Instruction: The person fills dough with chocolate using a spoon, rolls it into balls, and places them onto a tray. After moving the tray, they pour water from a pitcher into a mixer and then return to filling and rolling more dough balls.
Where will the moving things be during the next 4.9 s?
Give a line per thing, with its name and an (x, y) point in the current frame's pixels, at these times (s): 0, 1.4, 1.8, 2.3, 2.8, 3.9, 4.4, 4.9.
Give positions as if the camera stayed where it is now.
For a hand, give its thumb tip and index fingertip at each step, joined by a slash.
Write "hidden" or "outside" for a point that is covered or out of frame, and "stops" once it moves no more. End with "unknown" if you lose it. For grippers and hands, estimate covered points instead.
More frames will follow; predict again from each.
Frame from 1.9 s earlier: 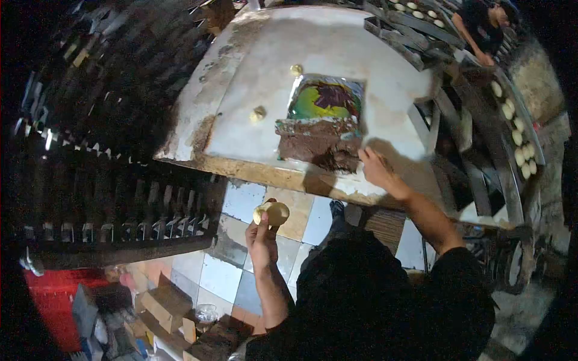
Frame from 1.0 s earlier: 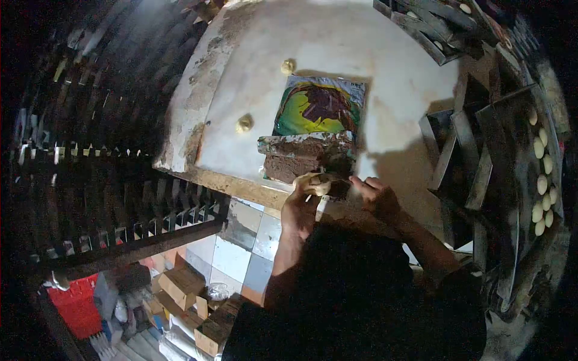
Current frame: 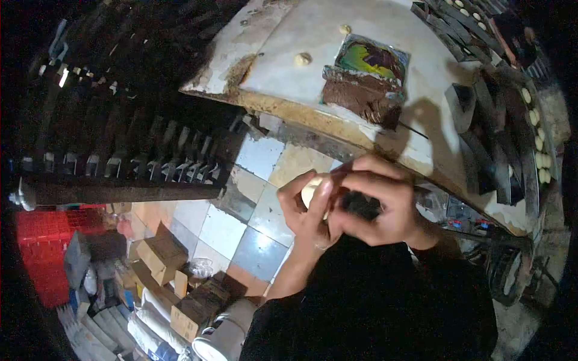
metal spoon: (411, 129) (411, 129) (411, 129) (411, 129) hidden (404, 126) (385, 113) (391, 110)
pale dough ball: (313, 193) (546, 159) (537, 148) (527, 137) stops
pale dough ball: (303, 60) (303, 60) (303, 60) (307, 57) (463, 119) (359, 170) (335, 117) (380, 101)
left hand: (345, 198)/(320, 173) (539, 193)/(547, 171) (441, 126)/(443, 114) (313, 53)/(305, 53) (476, 131)/(467, 107) (346, 163)/(361, 158) (325, 109)/(327, 107) (367, 94)/(375, 94)
right hand: (337, 205)/(342, 183) (556, 163)/(555, 150) (542, 143)/(542, 127) (488, 117)/(486, 105) (478, 135)/(478, 116) (412, 134)/(411, 121) (397, 122)/(388, 113) (407, 123)/(401, 109)

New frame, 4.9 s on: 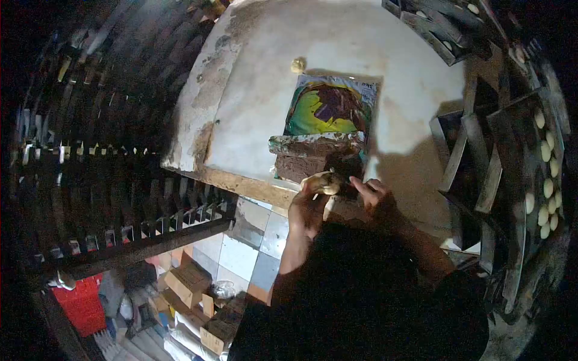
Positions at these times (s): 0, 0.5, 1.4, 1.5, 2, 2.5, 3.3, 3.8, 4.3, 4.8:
metal spoon: (346, 181) (377, 192) stops
pale dough ball: (325, 184) (283, 211) (246, 343) (261, 351) (458, 359) (507, 270) (519, 147) stops
pale dough ball: hidden hidden hidden hidden hidden hidden (546, 150) (522, 308) (412, 335) (298, 287)
left hand: (306, 184)/(319, 177) (266, 217)/(273, 194) (273, 340)/(237, 327) outside/(271, 332) outside/(475, 341) (492, 296)/(499, 284) (422, 183)/(422, 165) (516, 313)/(533, 279) (426, 353)/(434, 333) (285, 283)/(299, 275)
right hand: (365, 196)/(357, 182) (309, 198)/(307, 195) (254, 346)/(252, 342) (275, 351)/(275, 348) (453, 353)/(462, 359) (479, 309)/(492, 298) (545, 163)/(546, 144) (513, 329)/(527, 313) (422, 316)/(423, 304) (329, 233)/(330, 227)

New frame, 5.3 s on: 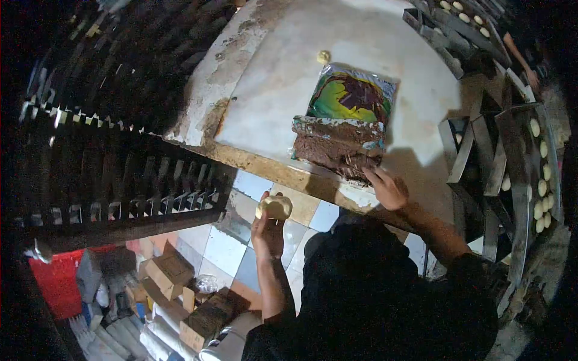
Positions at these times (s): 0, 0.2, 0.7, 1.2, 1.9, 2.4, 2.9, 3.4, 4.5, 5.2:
metal spoon: (368, 173) (359, 173) (366, 171) (391, 176) (391, 176) (391, 176) (391, 176) (391, 176) (391, 176) hidden
pale dough ball: (275, 208) (294, 192) (344, 165) (325, 180) (285, 320) (451, 333) (521, 225) (536, 140) (550, 174) (550, 174)
pale dough ball: (535, 127) (535, 127) (535, 127) (535, 127) (535, 127) (535, 127) (535, 127) (535, 127) (500, 311) (352, 287)
left hand: (263, 211)/(268, 194) (282, 192)/(288, 179) (332, 160)/(343, 156) (344, 203)/(315, 176) (306, 337)/(282, 312) (461, 356)/(469, 335) (505, 286)/(502, 285) (510, 226)/(518, 202) (514, 319)/(527, 297) (338, 311)/(358, 294)
right hand: (375, 181)/(364, 168) (374, 182)/(364, 175) (386, 180)/(378, 168) (329, 200)/(339, 179) (287, 342)/(286, 338) (454, 353)/(466, 354) (505, 315)/(516, 307) (536, 144)/(538, 130) (522, 327)/(534, 309) (384, 206)/(381, 197)

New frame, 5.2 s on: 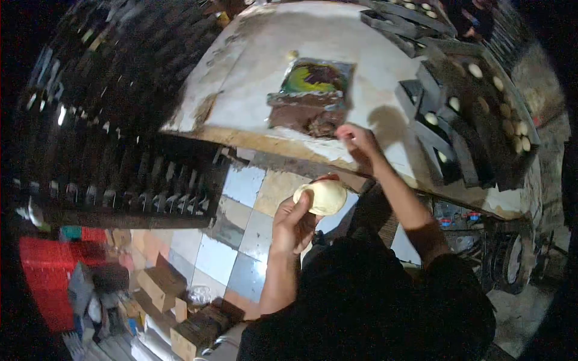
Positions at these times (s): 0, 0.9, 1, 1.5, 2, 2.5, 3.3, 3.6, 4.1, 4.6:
metal spoon: hidden (326, 129) (320, 125) (338, 129) (357, 134) stops
pale dough ball: (322, 197) (264, 125) (279, 124) (302, 100) (274, 102) (241, 208) (463, 208) (482, 191) (501, 139) (500, 143)
left hand: (303, 191)/(323, 182) (254, 130)/(258, 126) (267, 125)/(274, 123) (286, 96)/(295, 96) (295, 115)/(267, 97) (246, 214)/(236, 198) (492, 231)/(451, 142) (509, 186)/(502, 182) (498, 151)/(500, 124) (470, 99)/(474, 79)
right hand: (344, 135)/(341, 133) (329, 125)/(329, 129) (330, 119)/(326, 125) (351, 125)/(347, 117) (279, 108)/(281, 96) (238, 219)/(236, 189) (471, 226)/(481, 210) (517, 201)/(520, 192) (508, 145)/(505, 130) (511, 126)/(512, 106)

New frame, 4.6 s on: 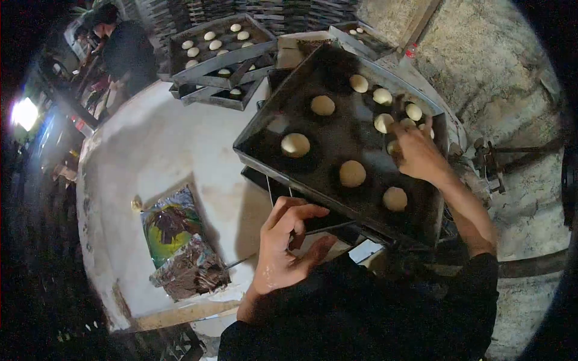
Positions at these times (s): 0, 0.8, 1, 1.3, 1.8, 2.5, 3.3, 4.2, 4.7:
metal spoon: (239, 262) (239, 262) (239, 262) (239, 262) (232, 270) (219, 267) (245, 262) stops
pale dough ball: (396, 149) (428, 292) (360, 318) (285, 351) outside (188, 321) (188, 305) outside (390, 332)
left hand: (327, 236)/(322, 209) (462, 301)/(451, 268) (383, 332)/(378, 316) outside/(285, 357) outside (178, 332)/(177, 317) (173, 323)/(172, 305) outside (428, 348)/(417, 343)
right hand: (402, 154)/(394, 122) (433, 301)/(434, 289) (388, 319)/(366, 304) (267, 351)/(262, 348) (244, 275)/(234, 270) (228, 269)/(220, 267) (193, 300)/(192, 299) outside (421, 344)/(432, 339)

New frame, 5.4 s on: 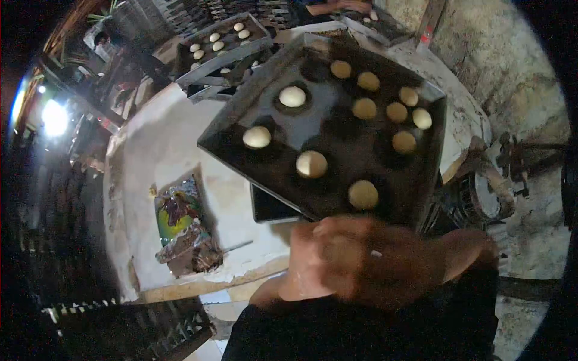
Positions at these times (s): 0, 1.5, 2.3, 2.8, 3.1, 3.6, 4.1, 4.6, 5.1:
metal spoon: (236, 246) (236, 246) (236, 246) (236, 246) (236, 246) (236, 246) (220, 253) (211, 258) (221, 251)
pale dough ball: (364, 109) (368, 110) (194, 310) (218, 289) (265, 299) (226, 339) (194, 341) (173, 296) (182, 274)
pair of dough balls: (354, 75) (472, 227) (255, 231) (259, 230) stops
left hand: (381, 255)/(365, 223) (363, 109)/(349, 102) (195, 308)/(192, 305) (228, 296)/(197, 272) (277, 308)/(241, 288) (227, 336)/(231, 326) (187, 345)/(190, 328) (168, 301)/(171, 290) (174, 279)/(179, 270)
right hand: (337, 285)/(313, 274) (499, 250)/(487, 214) (256, 242)/(247, 230) (231, 296)/(222, 273) (264, 296)/(259, 284) (212, 329)/(214, 323) (230, 255)/(223, 252) (214, 259)/(212, 259) (231, 251)/(223, 246)

